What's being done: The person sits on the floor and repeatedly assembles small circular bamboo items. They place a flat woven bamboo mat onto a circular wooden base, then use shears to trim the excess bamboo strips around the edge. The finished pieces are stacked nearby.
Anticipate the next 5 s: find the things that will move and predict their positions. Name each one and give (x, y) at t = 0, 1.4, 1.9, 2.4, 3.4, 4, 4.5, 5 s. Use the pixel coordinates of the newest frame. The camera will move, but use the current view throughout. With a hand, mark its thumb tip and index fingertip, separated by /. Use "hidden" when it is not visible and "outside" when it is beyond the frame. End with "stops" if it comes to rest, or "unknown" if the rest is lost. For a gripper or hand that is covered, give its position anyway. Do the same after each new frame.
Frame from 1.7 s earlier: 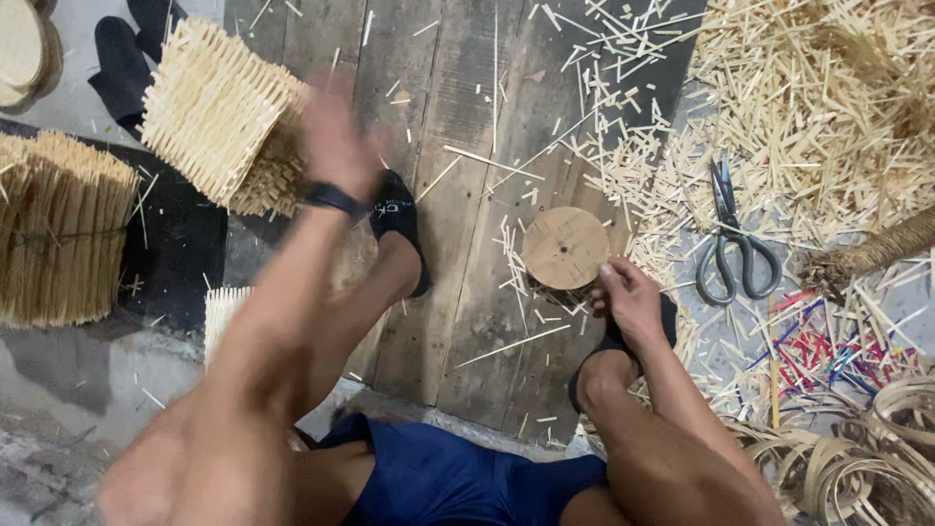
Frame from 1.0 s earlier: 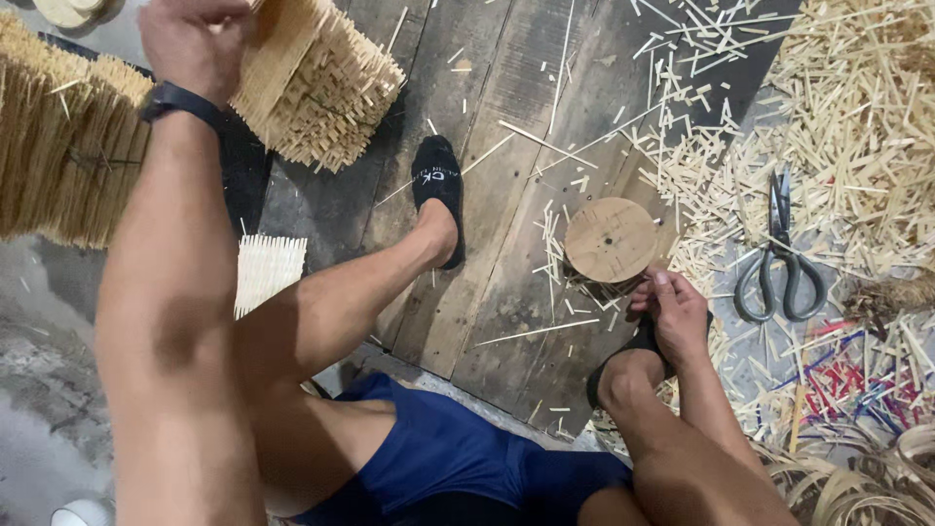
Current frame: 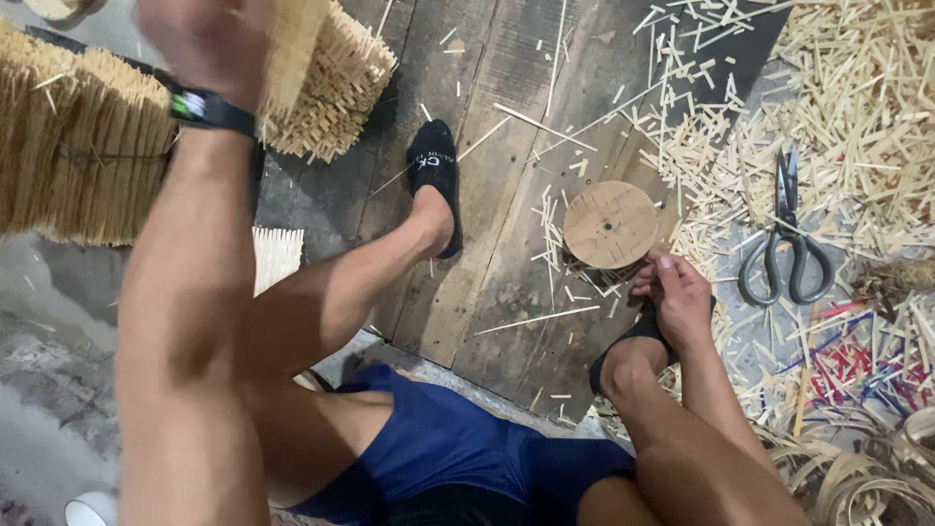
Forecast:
woven bamboo mat: (292, 51) (484, 115) (479, 107) (489, 51) (618, 223) (609, 221) (622, 233) (622, 233)
left hand: outside (445, 108)/(435, 96) (435, 107)/(434, 111) (430, 46)/(413, 38) (557, 230)/(528, 209) (553, 269)/(554, 268) (539, 253)/(538, 254) (551, 284)/(551, 285)
right hand: (665, 260)/(649, 257) (647, 262)/(637, 264) (644, 266)/(635, 265) (654, 261)/(642, 257) (648, 238)/(665, 224) (624, 232)/(649, 217) (634, 229)/(661, 216) (700, 462)/(750, 484)

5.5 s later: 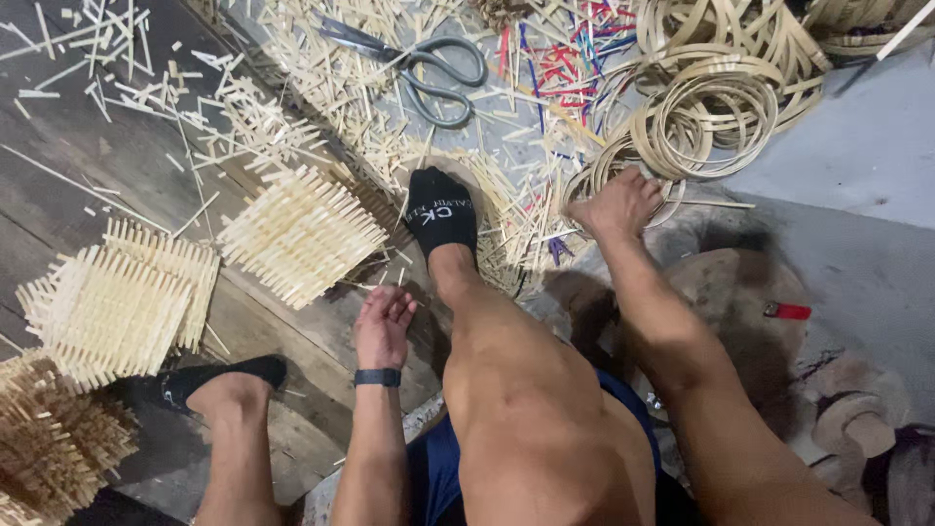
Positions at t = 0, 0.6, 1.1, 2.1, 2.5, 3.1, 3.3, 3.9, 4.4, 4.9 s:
thin bamboo ring: hidden (580, 44) (579, 3) (433, 39) (407, 196) (328, 256) (333, 244) (237, 219) (257, 200) (334, 209)
tangled bunch of bamboo rings: (614, 175) (599, 16) outside outside stops
left hand: (382, 293)/(382, 288) (385, 285)/(386, 282) (392, 287)/(395, 284) (406, 147)/(408, 117) (312, 159)/(365, 166) (50, 200)/(187, 249) (110, 195)/(208, 231) (123, 197)/(156, 220) (176, 227)/(177, 230) (300, 236)/(295, 235)
right hand: (567, 208)/(639, 172) outside (568, 72)/(584, 49) outside/(521, 5) (353, 146)/(343, 113) (210, 252)/(222, 229) (209, 252)/(204, 234) (190, 126)/(250, 165) (283, 161)/(289, 147) (354, 177)/(358, 161)

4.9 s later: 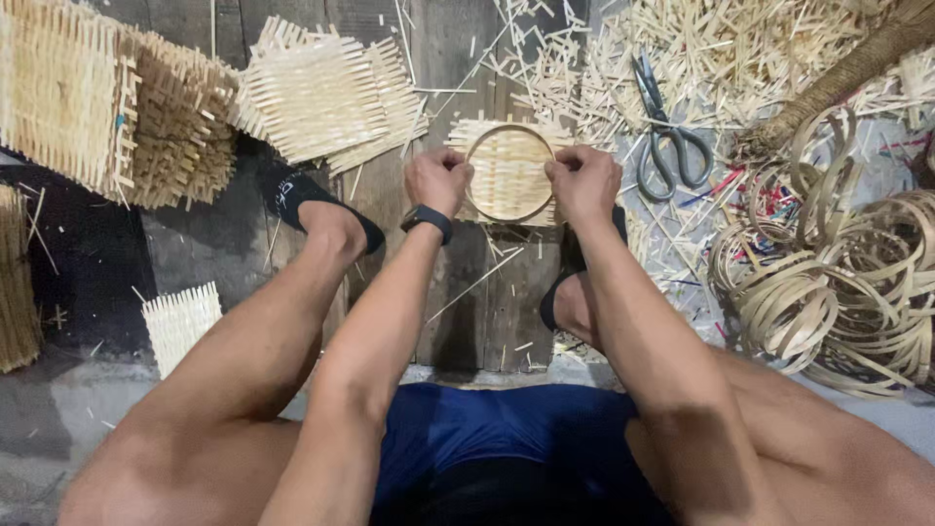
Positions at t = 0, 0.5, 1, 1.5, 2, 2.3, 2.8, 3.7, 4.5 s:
woven bamboo mat: (510, 172) (510, 172) (510, 172) (510, 172) (520, 150) (525, 149) (517, 149) (497, 155) (552, 111)
thin bamboo ring: (510, 172) (508, 168) (513, 169) (512, 165) (518, 160) (518, 159) (519, 161) (498, 162) (542, 113)
left hand: (465, 168)/(460, 163) (466, 161)/(461, 151) (470, 164)/(464, 157) (477, 139)/(469, 125) (516, 103)/(516, 100) (515, 102)/(515, 99) (519, 99)/(509, 110) (468, 129)/(465, 128) (521, 129)/(521, 101)
right hand: (551, 166)/(562, 159) (552, 160)/(560, 157) (556, 155)/(563, 152) (549, 151)/(565, 141) (502, 188)/(499, 208) (494, 191)/(494, 206) (548, 136)/(556, 140) (480, 114)/(499, 115) (760, 103)/(770, 97)

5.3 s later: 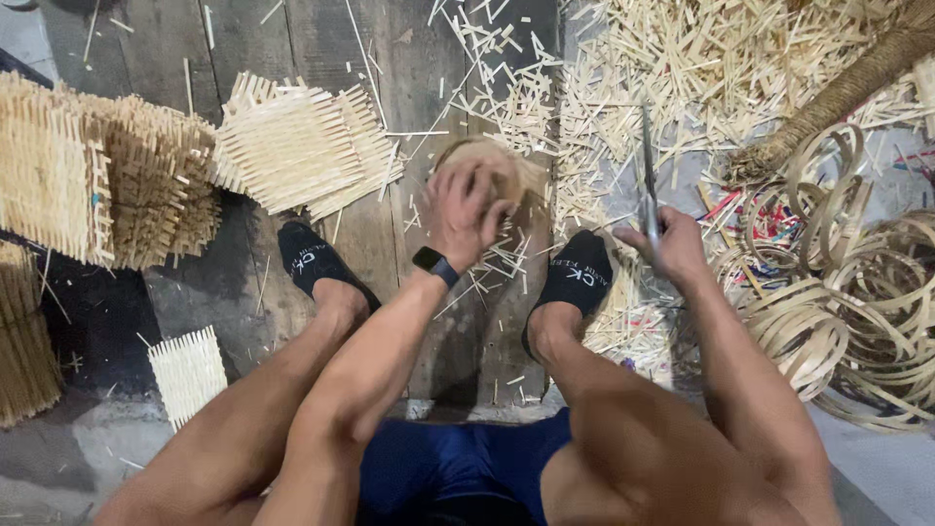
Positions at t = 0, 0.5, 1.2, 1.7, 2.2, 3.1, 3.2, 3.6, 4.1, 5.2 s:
round wooden base: (489, 175) (501, 186) (499, 187) (499, 187) (494, 190) (491, 187) (494, 189) (497, 188) (502, 191) (519, 218)
large metal shears: (650, 212) (571, 187) (598, 177) (571, 178) (577, 184) (579, 181) (577, 178) (575, 177) (580, 180) (643, 157)
woven bamboo mat: (511, 164) (505, 157) (503, 156) (493, 159) (482, 158) (488, 148) (492, 146) hidden hidden hidden
thin bamboo ring: (489, 172) (501, 181) (499, 186) (499, 188) (493, 189) (491, 186) (494, 187) (497, 187) (501, 189) (519, 213)
left hand: (509, 204)/(494, 167) (522, 211)/(487, 160) (516, 212)/(503, 170) (507, 215)/(488, 164) (498, 220)/(499, 171) (515, 215)/(468, 163) (515, 213)/(477, 165) (508, 219)/(486, 167) (497, 226)/(509, 173) (507, 177)/(501, 174)
right hand: (620, 232)/(646, 233) (587, 221)/(616, 197) (604, 204)/(639, 181) (591, 202)/(621, 183) (604, 202)/(622, 186) (607, 198)/(623, 185) (599, 204)/(627, 183) (597, 200)/(624, 178) (598, 204)/(625, 181) (549, 200)/(554, 197)

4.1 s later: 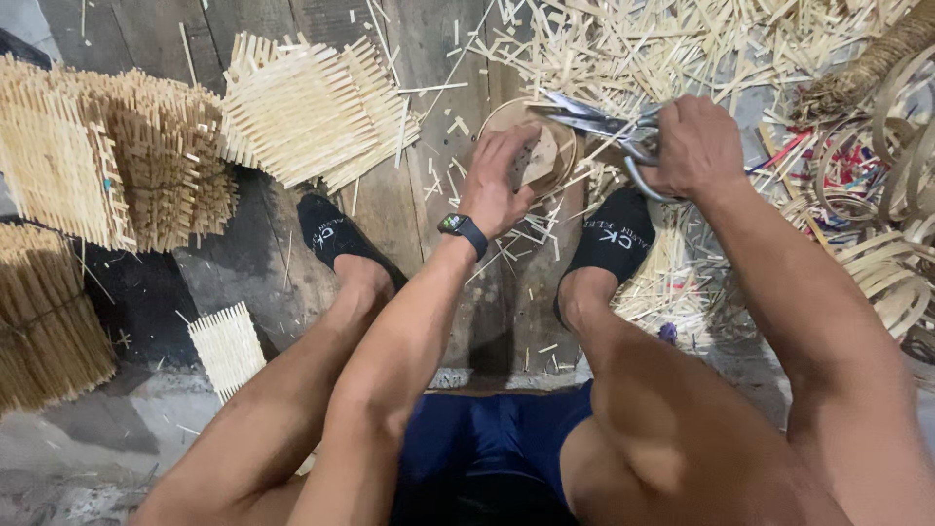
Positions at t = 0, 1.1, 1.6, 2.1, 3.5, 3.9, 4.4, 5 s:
round wooden base: (529, 149) (548, 177) (533, 159) (557, 155) (556, 145) (540, 150) (532, 150) hidden
large metal shears: (617, 130) (693, 97) stops
woven bamboo mat: (304, 113) (304, 113) (304, 113) (304, 113) (304, 113) (304, 119) (396, 66) (526, 149)
thin bamboo ring: (527, 146) (548, 171) (533, 159) (551, 138) hidden hidden hidden hidden
left hand: (524, 187)/(536, 127) (533, 131)/(527, 128) (505, 176)/(509, 185) (529, 150)/(531, 123) (520, 124)/(524, 126) (329, 139)/(302, 79) (414, 129)/(417, 121) (484, 152)/(476, 146)
right hand: (637, 156)/(668, 127) (580, 154)/(586, 151) (574, 167)/(578, 172) (556, 164)/(580, 153) (611, 138)/(575, 135) (569, 158)/(560, 152) (624, 131)/(595, 132) (576, 153)/(582, 143)

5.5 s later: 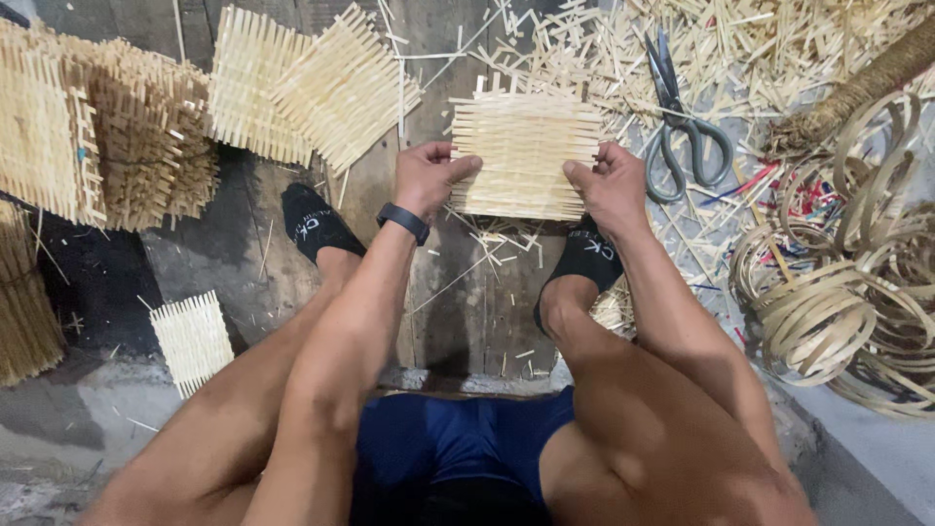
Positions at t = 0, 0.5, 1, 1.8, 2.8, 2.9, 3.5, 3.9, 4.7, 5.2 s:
thin bamboo ring: hidden hidden hidden (751, 202) (529, 259) (529, 257) (522, 192) (522, 166) (519, 149) (517, 149)
left hand: (478, 160)/(466, 150) (499, 213)/(497, 212) (476, 210)/(478, 210) (650, 185)/(664, 169) (463, 127)/(508, 178) (458, 124)/(500, 178) (480, 108)/(484, 138) (470, 92)/(460, 124) (470, 136)/(463, 131) (470, 138)/(463, 135)
right hand: (567, 165)/(573, 156) (557, 164)/(564, 153) (624, 127)/(627, 120) (633, 240)/(690, 224) (483, 224)/(503, 202) (483, 223)/(495, 200) (592, 124)/(570, 155) (602, 115)/(574, 148) (568, 139)/(577, 131) (565, 140)/(574, 131)

